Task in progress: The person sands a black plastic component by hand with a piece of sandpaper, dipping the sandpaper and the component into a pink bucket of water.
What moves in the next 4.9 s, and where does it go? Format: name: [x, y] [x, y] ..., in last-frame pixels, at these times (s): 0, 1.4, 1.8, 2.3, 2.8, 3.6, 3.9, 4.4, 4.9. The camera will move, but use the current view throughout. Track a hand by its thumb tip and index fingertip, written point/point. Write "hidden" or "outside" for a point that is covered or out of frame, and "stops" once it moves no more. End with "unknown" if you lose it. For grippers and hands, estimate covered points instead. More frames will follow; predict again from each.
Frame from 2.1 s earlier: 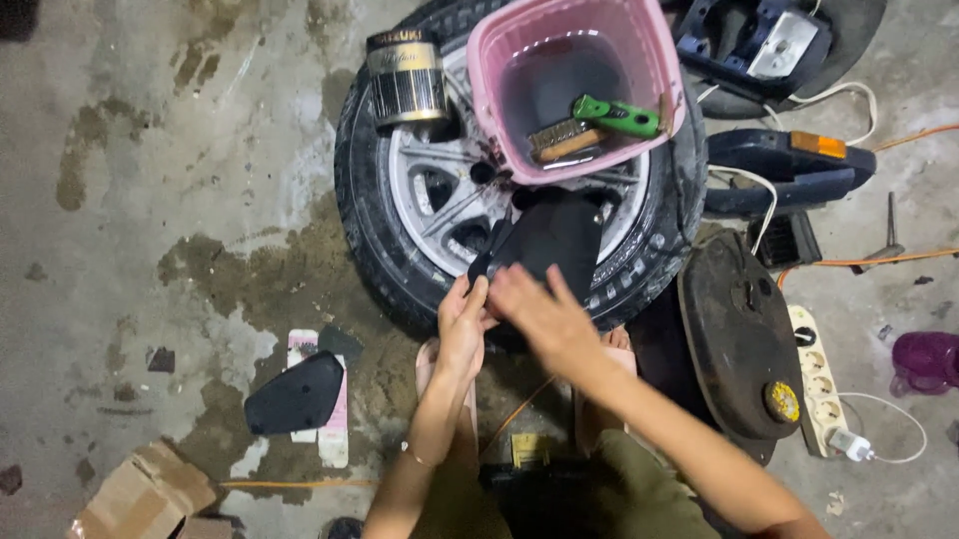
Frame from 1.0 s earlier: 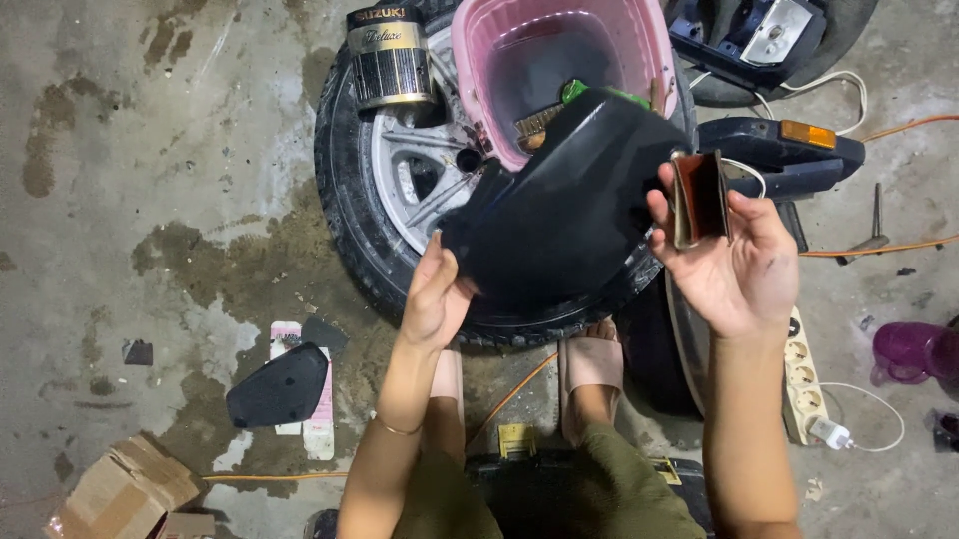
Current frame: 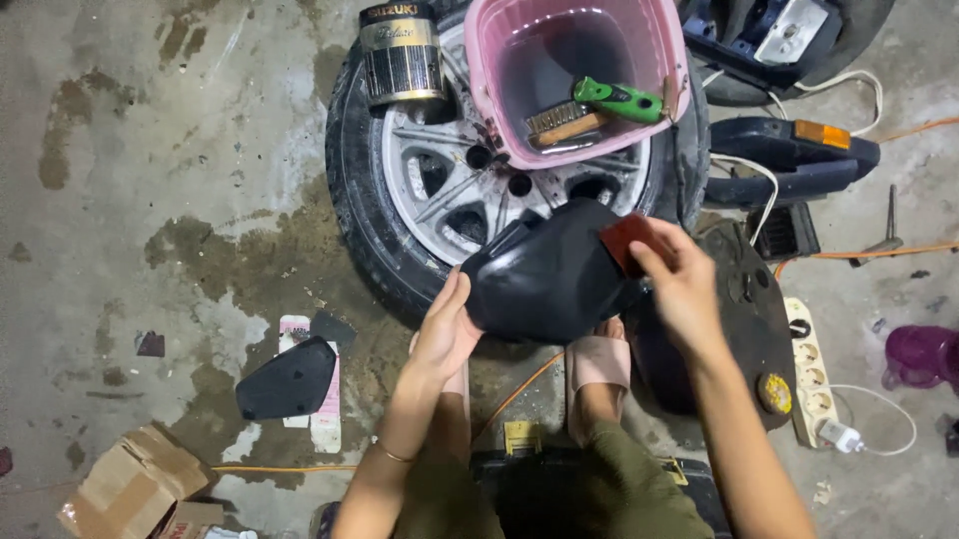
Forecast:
large black plastic cover: [548, 275] [532, 233] [530, 244] [527, 247] [530, 252] [534, 241] [551, 235] [546, 232] [536, 257]
folded red-brown sandpaper: [629, 244] [530, 256] [555, 196] [548, 182] [564, 203] [545, 248] [511, 278] [529, 266] [567, 216]
left hand: [462, 276]/[475, 258] [476, 249]/[493, 236] [477, 247]/[496, 234] [478, 246]/[496, 232] [468, 250]/[495, 242] [469, 239]/[511, 238] [476, 248]/[515, 251] [489, 247]/[532, 240] [495, 260]/[510, 244]
right hand: [634, 243]/[639, 218] [550, 289]/[522, 258] [560, 224]/[546, 195] [556, 205]/[545, 187] [573, 230]/[558, 202] [563, 274]/[542, 245] [522, 311]/[498, 282] [532, 298]/[517, 266] [577, 242]/[563, 213]

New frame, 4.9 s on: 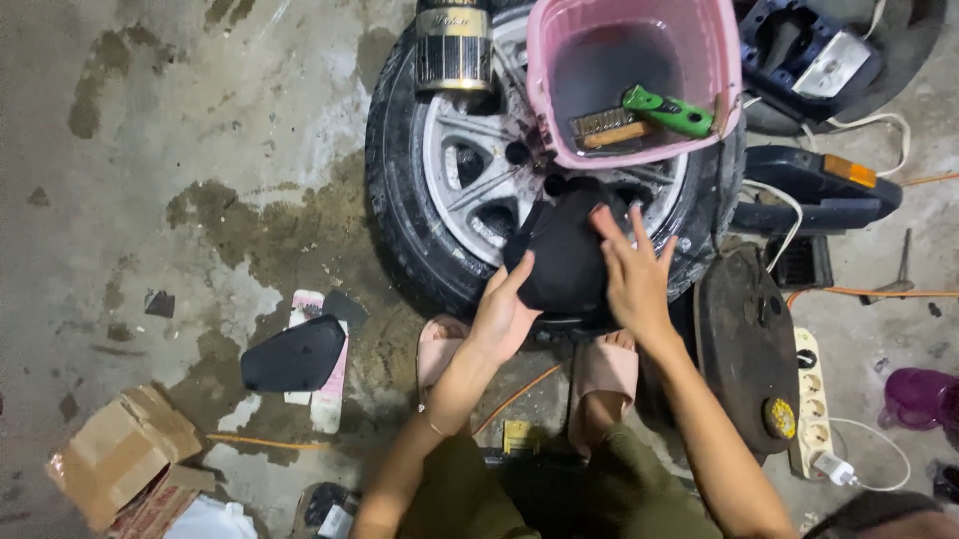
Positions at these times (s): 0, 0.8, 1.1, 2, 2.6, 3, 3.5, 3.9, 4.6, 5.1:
large black plastic cover: [569, 255] [572, 253] [566, 254] [566, 263] [579, 242] [567, 260] [570, 259] [562, 257] [567, 245] [571, 234]
folded red-brown sandpaper: [602, 219] [601, 188] [568, 211] [594, 201] [556, 267] [612, 219] [595, 112] [580, 270] [577, 279] [581, 272]
left hand: [529, 253]/[544, 240] [531, 253]/[548, 239] [522, 256]/[539, 244] [500, 244]/[542, 249] [500, 242]/[540, 250] [500, 254]/[533, 249] [527, 297]/[531, 323] [566, 310]/[565, 290] [555, 316]/[561, 297] [561, 303]/[570, 285]
right hand: [608, 246]/[598, 216] [608, 209]/[594, 184] [583, 238]/[566, 219] [602, 223]/[589, 198] [567, 300]/[548, 271] [617, 238]/[605, 219] [607, 122]/[605, 114] [586, 314]/[584, 261] [601, 312]/[576, 269] [596, 310]/[574, 265]

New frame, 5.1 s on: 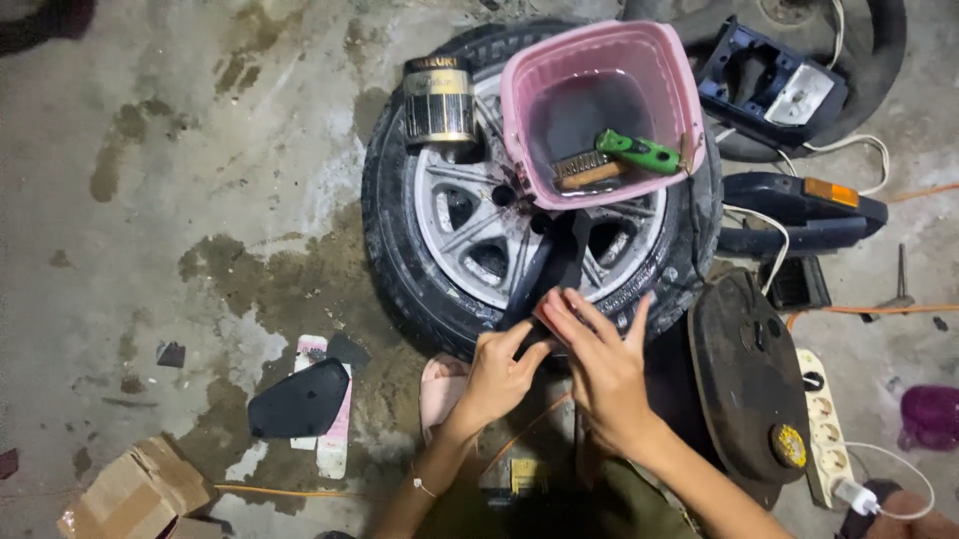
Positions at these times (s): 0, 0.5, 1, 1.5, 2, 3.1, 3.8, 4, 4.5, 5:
large black plastic cover: [548, 275] [551, 281] [549, 281] [553, 292] [553, 283] [556, 293] [552, 300] [551, 302] [550, 305] [554, 298]
folded red-brown sandpaper: [553, 311] [553, 310] [561, 291] [571, 276] [557, 300] [641, 286] [660, 308] [620, 318] [590, 314] [575, 335]
left hand: [543, 341]/[551, 324] [550, 347]/[539, 340] [558, 342]/[550, 319] [561, 340]/[566, 323] [553, 338]/[557, 329] [548, 347]/[552, 324] [552, 351]/[555, 326] [552, 355]/[554, 329] [558, 355]/[566, 335] [557, 354]/[564, 331]
right hand: [569, 347]/[547, 305] [567, 345]/[551, 305] [580, 331]/[562, 288] [582, 304]/[565, 271] [571, 333]/[550, 301] [643, 277]/[643, 259] [656, 288]/[636, 266] [625, 289]/[614, 277] [587, 280]/[596, 277] [567, 302]/[578, 302]

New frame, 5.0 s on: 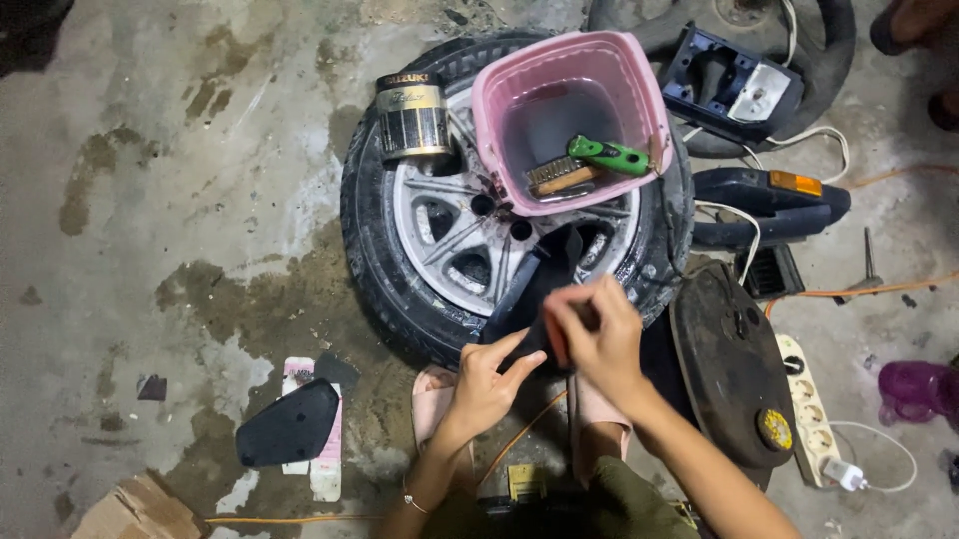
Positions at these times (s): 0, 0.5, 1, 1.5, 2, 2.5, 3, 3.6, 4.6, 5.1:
large black plastic cover: [533, 296] [537, 291] [525, 297] [529, 297] [533, 296] [535, 286] [528, 293] [547, 308] [543, 317] [546, 292]
folded red-brown sandpaper: [557, 332] [549, 347] [546, 327] [559, 307] [567, 299] [546, 339] [552, 303] [634, 288] [546, 298] [540, 326]
left hand: [541, 352]/[546, 329] [539, 349]/[543, 322] [538, 355]/[539, 327] [538, 350]/[542, 325] [541, 350]/[543, 324] [540, 348]/[543, 322] [536, 341]/[536, 313] [527, 343]/[530, 334] [540, 343]/[540, 337] [525, 329]/[520, 339]
right hand: [548, 300]/[558, 299] [541, 316]/[547, 310] [538, 295]/[548, 292] [552, 278]/[565, 280] [558, 266]/[571, 270] [538, 307]/[546, 307] [544, 266]/[555, 272] [648, 253]/[630, 259] [563, 300]/[533, 282] [555, 331]/[530, 314]

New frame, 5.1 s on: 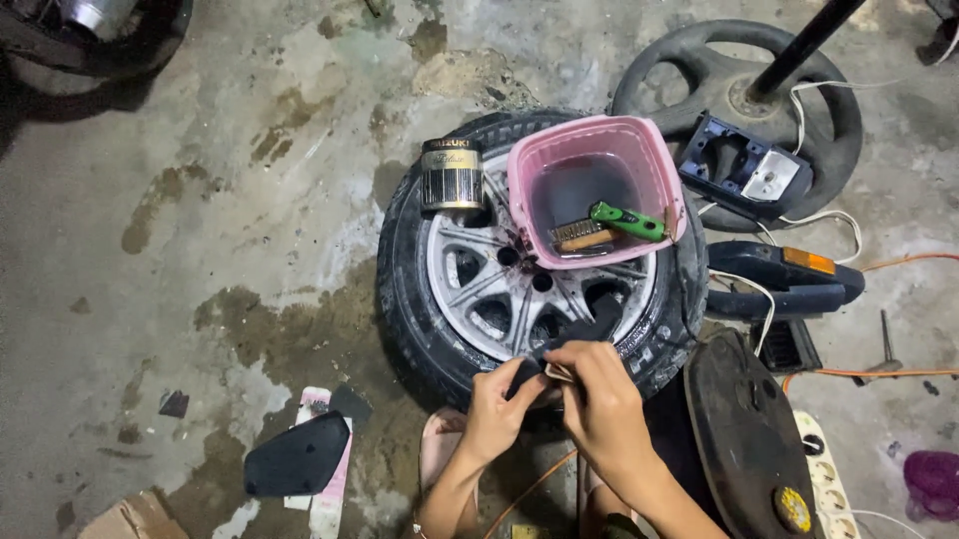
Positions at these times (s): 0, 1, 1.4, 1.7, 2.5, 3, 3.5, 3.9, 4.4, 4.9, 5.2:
large black plastic cover: [566, 341] [574, 353] [571, 382] [567, 337] [585, 350] [583, 367] [573, 373] [572, 375] [556, 334] [545, 329] [548, 331]
folded red-brown sandpaper: [560, 371] [572, 376] [597, 366] [619, 362] [602, 375] [595, 371] [583, 357] [587, 350] [575, 360] [607, 326] [616, 338]
left hand: [545, 374]/[539, 384] [560, 388]/[563, 386] [577, 399]/[579, 383] [557, 376]/[555, 374] [576, 392]/[578, 369] [579, 403]/[572, 376] [570, 398]/[562, 377] [575, 401]/[572, 382] [550, 375]/[549, 358] [530, 363]/[526, 346] [536, 363]/[532, 350]
right hand: [574, 378]/[552, 359] [582, 380]/[562, 363] [602, 371]/[581, 356] [613, 349]/[613, 335] [591, 363]/[590, 353] [585, 357]/[579, 348] [582, 347]/[567, 339] [582, 341]/[568, 332] [559, 353]/[555, 343] [591, 317]/[596, 289] [596, 328]/[606, 299]

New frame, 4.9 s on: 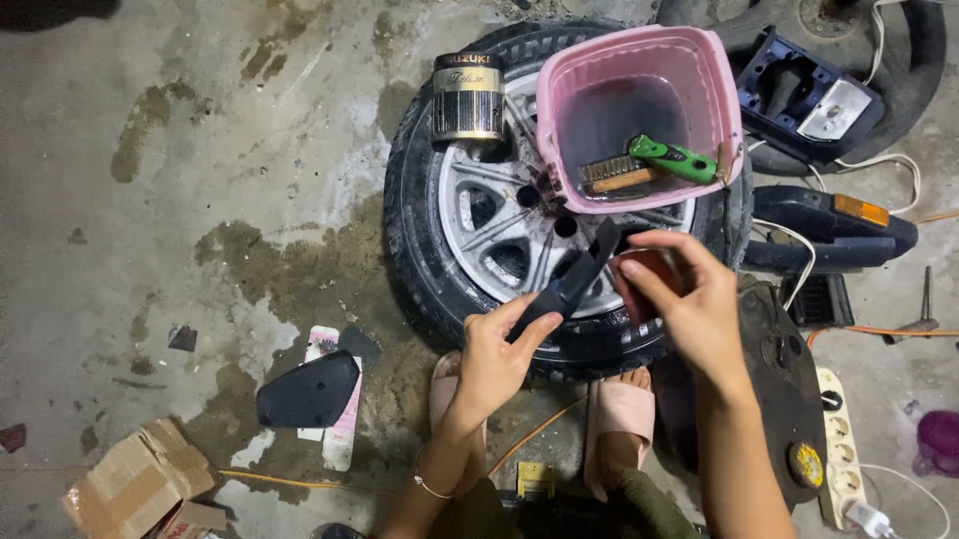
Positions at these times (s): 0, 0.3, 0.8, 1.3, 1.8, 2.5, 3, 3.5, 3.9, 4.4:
large black plastic cover: [569, 281] [573, 283] [575, 296] [574, 291] [572, 292] [575, 305] [565, 292] [567, 296] [565, 306] [571, 286]
folded red-brown sandpaper: [641, 280] [649, 293] [633, 310] [604, 320] [595, 316] [606, 288] [595, 302] [603, 287] [589, 285] [597, 295]
left hand: [552, 318]/[547, 299] [558, 318]/[554, 303] [574, 323]/[570, 305] [580, 335]/[579, 316] [570, 334]/[562, 314] [584, 328]/[576, 326] [570, 334]/[566, 314] [586, 342]/[587, 329] [565, 315]/[567, 327] [562, 303]/[553, 339]
right hand: [624, 269]/[632, 238] [627, 281]/[640, 249] [609, 297]/[625, 265] [588, 310]/[587, 298] [581, 302]/[584, 293] [586, 280]/[603, 255] [572, 295]/[593, 265] [579, 276]/[604, 249] [566, 272]/[598, 254] [573, 279]/[609, 286]

